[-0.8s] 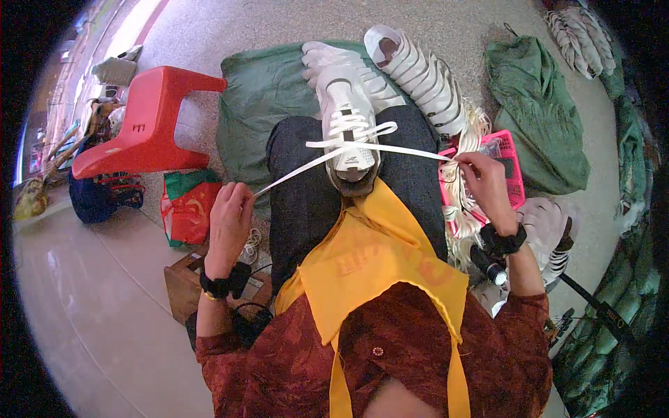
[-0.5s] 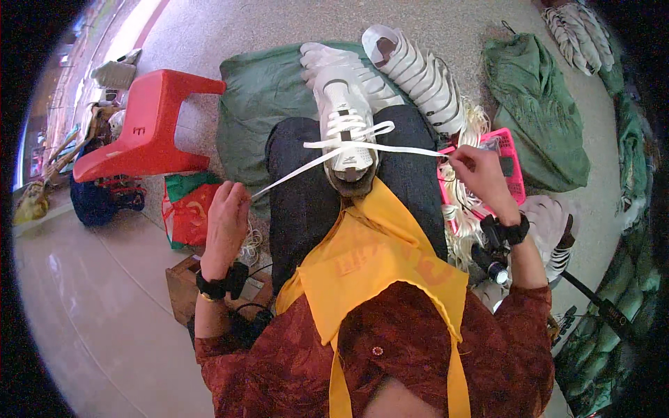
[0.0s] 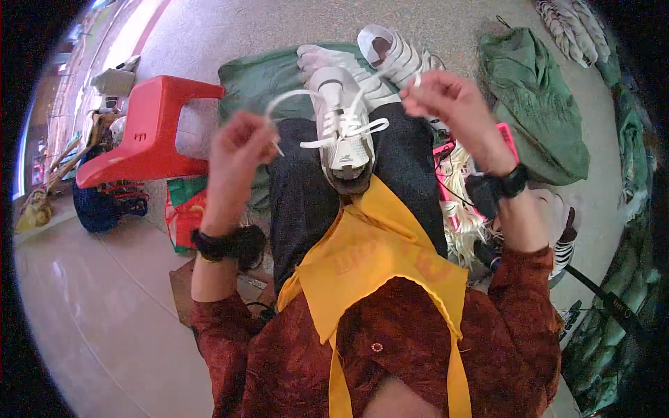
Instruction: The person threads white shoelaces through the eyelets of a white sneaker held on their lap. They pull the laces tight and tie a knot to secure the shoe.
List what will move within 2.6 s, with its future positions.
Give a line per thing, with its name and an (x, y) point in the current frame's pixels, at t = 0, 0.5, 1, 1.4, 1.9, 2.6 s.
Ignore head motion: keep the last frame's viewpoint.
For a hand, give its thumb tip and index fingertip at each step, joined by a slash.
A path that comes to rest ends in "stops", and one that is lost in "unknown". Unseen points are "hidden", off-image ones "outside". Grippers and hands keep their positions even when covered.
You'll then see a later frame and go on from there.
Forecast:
left hand: (269, 126)/(267, 132) (309, 159)/(302, 164) (316, 162)/(308, 166) (312, 152)/(306, 154) (320, 152)/(313, 152) (325, 148)/(316, 147)
right hand: (414, 88)/(409, 90) (380, 138)/(384, 138) (376, 145)/(381, 143) (377, 144)/(382, 137) (396, 144)/(398, 139) (381, 152)/(382, 141)

